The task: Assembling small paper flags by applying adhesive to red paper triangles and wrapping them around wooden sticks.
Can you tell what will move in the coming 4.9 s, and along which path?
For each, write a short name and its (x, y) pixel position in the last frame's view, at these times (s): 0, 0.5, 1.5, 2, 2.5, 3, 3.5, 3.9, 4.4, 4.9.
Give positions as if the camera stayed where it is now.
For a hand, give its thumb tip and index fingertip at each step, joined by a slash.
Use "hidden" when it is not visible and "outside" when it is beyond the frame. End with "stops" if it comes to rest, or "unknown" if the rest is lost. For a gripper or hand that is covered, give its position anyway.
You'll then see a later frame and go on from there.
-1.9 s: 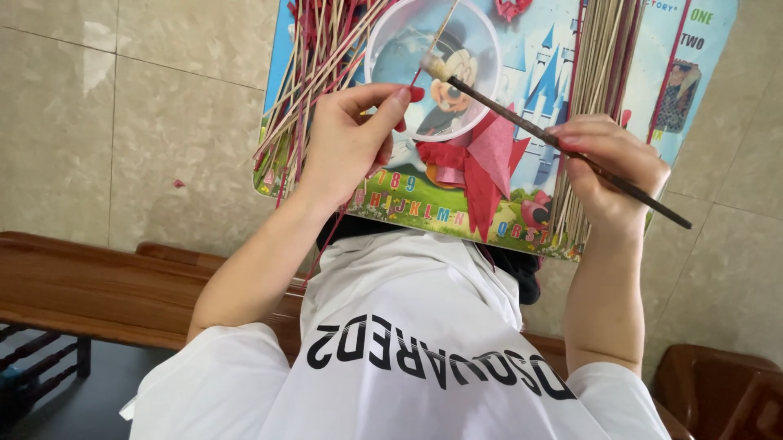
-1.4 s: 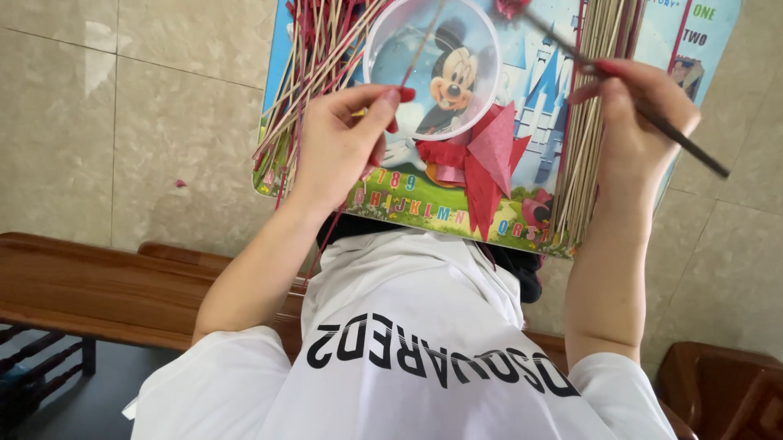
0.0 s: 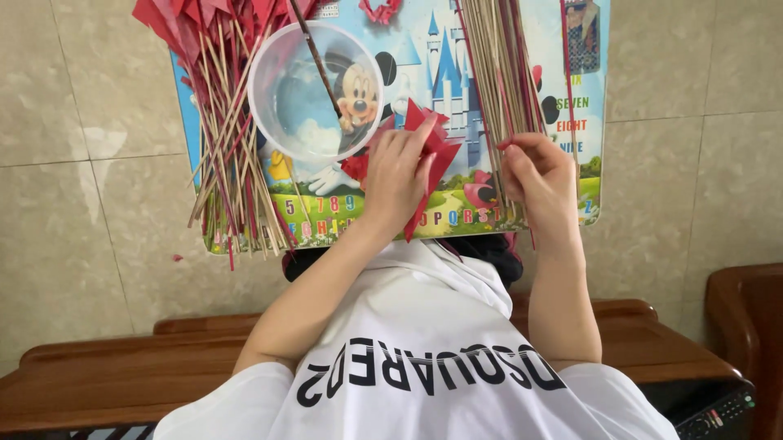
thin red-stained wooden stick: (511, 128) (558, 84) (486, 116) (482, 111) (480, 114) (479, 119) (493, 128) (488, 127) (491, 119) (496, 124)
red paper triangle: (426, 141) (453, 160) outside outside (414, 8) (413, 18) (421, 32) (423, 31) (420, 23) (427, 29)
left hand: (431, 157)/(432, 114) (446, 179)/(447, 156) (455, 11)/(435, 50) (463, 12)/(463, 43) (468, 17)/(470, 6) (468, 30)/(469, 21) (465, 38)/outside (468, 16)/outside (469, 11)/outside (473, 20)/outside
right hand: (512, 148)/(506, 146) (495, 155)/(498, 149) (492, 156)/(476, 155) (485, 159)/(469, 159) (482, 163)/(469, 163) (486, 136)/(480, 102) (493, 113)/(495, 81) (486, 114)/(488, 83) (488, 109)/(494, 80) (486, 105)/(497, 45)

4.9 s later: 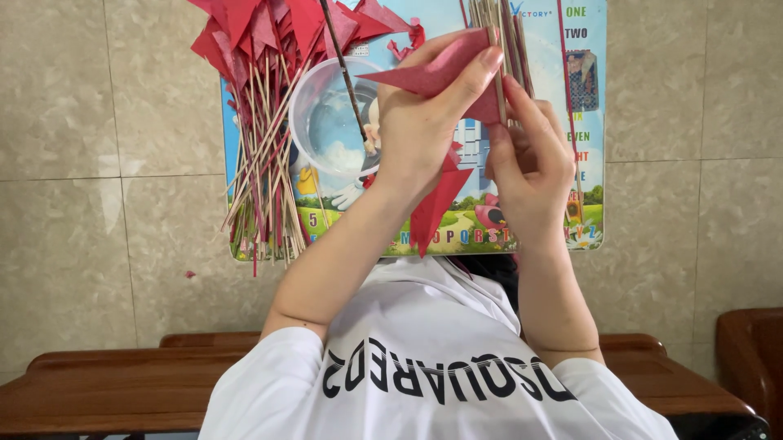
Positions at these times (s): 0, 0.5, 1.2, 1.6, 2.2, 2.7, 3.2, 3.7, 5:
thin red-stained wooden stick: (507, 149) (507, 149) (503, 139) (497, 132) (494, 133) (495, 156) (491, 138) (495, 125) (498, 123)
red paper triangle: (447, 70) (447, 72) (442, 66) (429, 61) (430, 61) (450, 80) (432, 68) (421, 66) (425, 64)
left hand: (488, 62)/(486, 44) (485, 60)/(483, 44) (476, 54)/(473, 40) (461, 48)/(459, 34) (460, 52)/(460, 35) (487, 79)/(481, 52) (471, 68)/(463, 43) (456, 55)/(454, 42) (451, 53)/(453, 36)
right hand: (498, 134)/(507, 83) (489, 129)/(502, 72) (496, 133)/(501, 80) (519, 123)/(512, 82) (531, 130)/(520, 87) (530, 114)/(504, 65) (541, 112)/(514, 72) (504, 129)/(493, 97) (499, 127)/(503, 104)

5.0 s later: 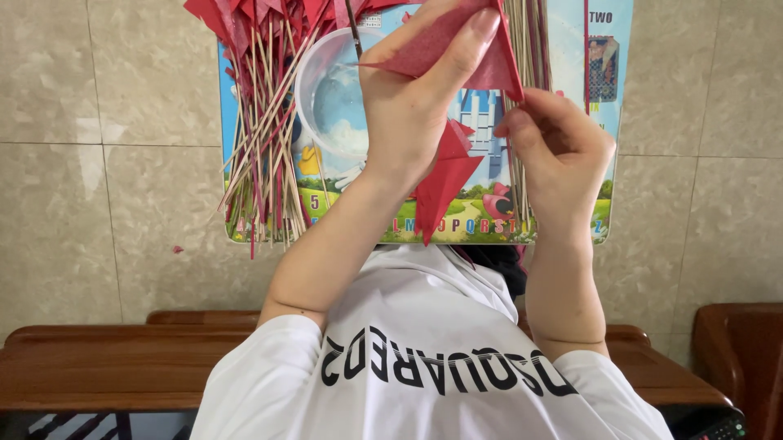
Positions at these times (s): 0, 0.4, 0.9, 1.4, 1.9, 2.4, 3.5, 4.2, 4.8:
thin red-stained wooden stick: (520, 110) (518, 111) (520, 113) (515, 109) (520, 99) (528, 103) (531, 114) (503, 135) (488, 139)
red paper triangle: (447, 39) (446, 35) (446, 36) (446, 34) (451, 32) (480, 46) (659, 33) (626, 46) (627, 67)
left hand: (481, 29)/(484, 10) (480, 20)/outside (477, 26)/outside (482, 21)/(487, 7) (492, 37)/(504, 19) (525, 80)/(525, 61) (552, 111)/(564, 92) (533, 128)/(543, 109) (532, 134)/(535, 112)
right hand: (518, 113)/(524, 89) (517, 111)/(506, 100) (515, 110)/(509, 101) (510, 119)/(530, 73) (524, 112)/(526, 79) (522, 93)/(530, 87) (612, 77)/(622, 71) (704, 55)/(687, 66) (601, 133)/(588, 117)

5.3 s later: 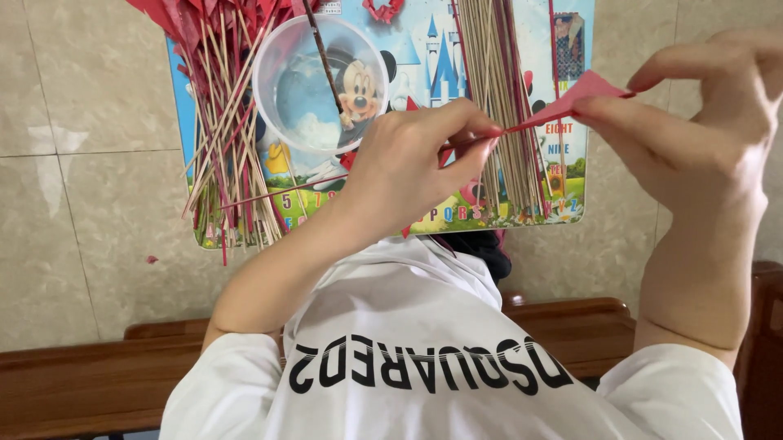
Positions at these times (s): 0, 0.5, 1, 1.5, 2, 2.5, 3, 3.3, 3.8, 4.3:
thin red-stained wooden stick: (434, 149) (417, 157) (415, 161) (413, 161) (406, 164) (419, 161) (402, 163) (409, 159) (390, 162) (385, 162)
red paper triangle: (580, 95) (570, 107) (564, 112) (548, 123) (561, 121) (568, 127) (561, 121) (563, 127) (556, 123) (552, 121)
left hand: (490, 147)/(490, 131) (475, 150)/(473, 140) (470, 158)/(470, 145) (470, 151)/(474, 140) (476, 157)/(480, 147) (492, 157)/(494, 146) (479, 154)/(484, 148) (492, 155)/(494, 143) (464, 155)/(465, 144) (457, 155)/(459, 141)
right hand: (599, 130)/(593, 110) (645, 117)/(642, 89) (589, 131)/(583, 128) (565, 133)/(558, 127) (612, 149)/(597, 125) (538, 158)/(533, 138) (584, 132)/(587, 121) (523, 151)/(527, 143) (606, 131)/(613, 115) (607, 135)/(598, 106)

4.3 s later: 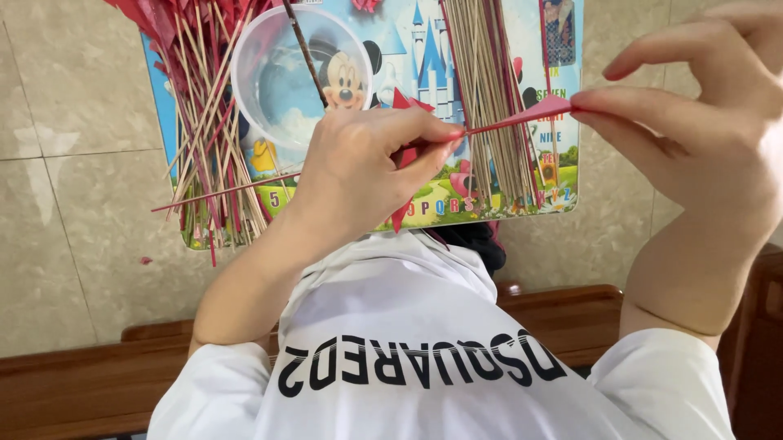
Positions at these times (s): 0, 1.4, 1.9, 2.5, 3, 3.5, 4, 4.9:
thin red-stained wooden stick: (373, 155) (182, 76) (199, 87) (215, 96) (233, 109) stops
red paper triangle: (544, 109) (113, 48) hidden hidden hidden hidden hidden hidden
thin plain wooden stick: hidden hidden hidden hidden hidden hidden (519, 95) (345, 104)
left hand: (447, 147)/(448, 133) (77, 39)/(86, 40) unknown

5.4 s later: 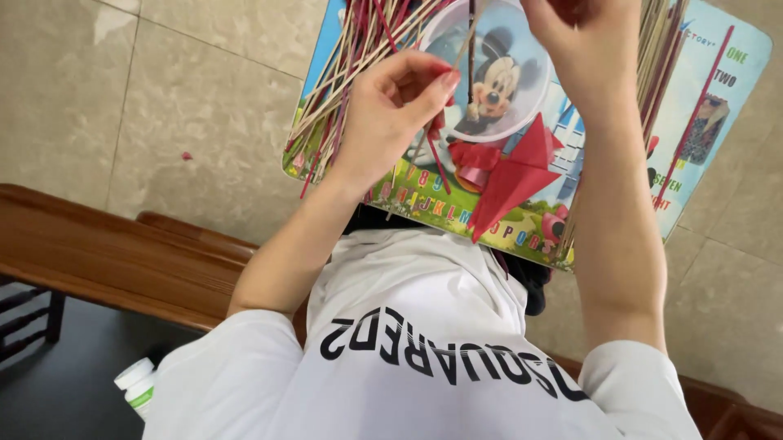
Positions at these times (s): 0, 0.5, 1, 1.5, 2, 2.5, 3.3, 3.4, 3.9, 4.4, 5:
long dark-handled glue brush: (472, 22) (559, 81) (664, 152) (630, 132) (572, 155) (604, 143) (592, 158) (604, 149) (609, 146) (653, 139) (619, 156)
thin plain wooden stick: (447, 81) (429, 66) (437, 88) (443, 92) (446, 91) (449, 93) (449, 94) (449, 94) (451, 97) stops
left hand: (452, 81)/(453, 79) (434, 73)/(447, 77) (446, 88)/(438, 91) (453, 92)/(443, 93) (459, 91)/(450, 89) (461, 95)/(450, 93) (459, 96)/(447, 94) (459, 97)/(447, 95) (462, 98)/(450, 96) stops

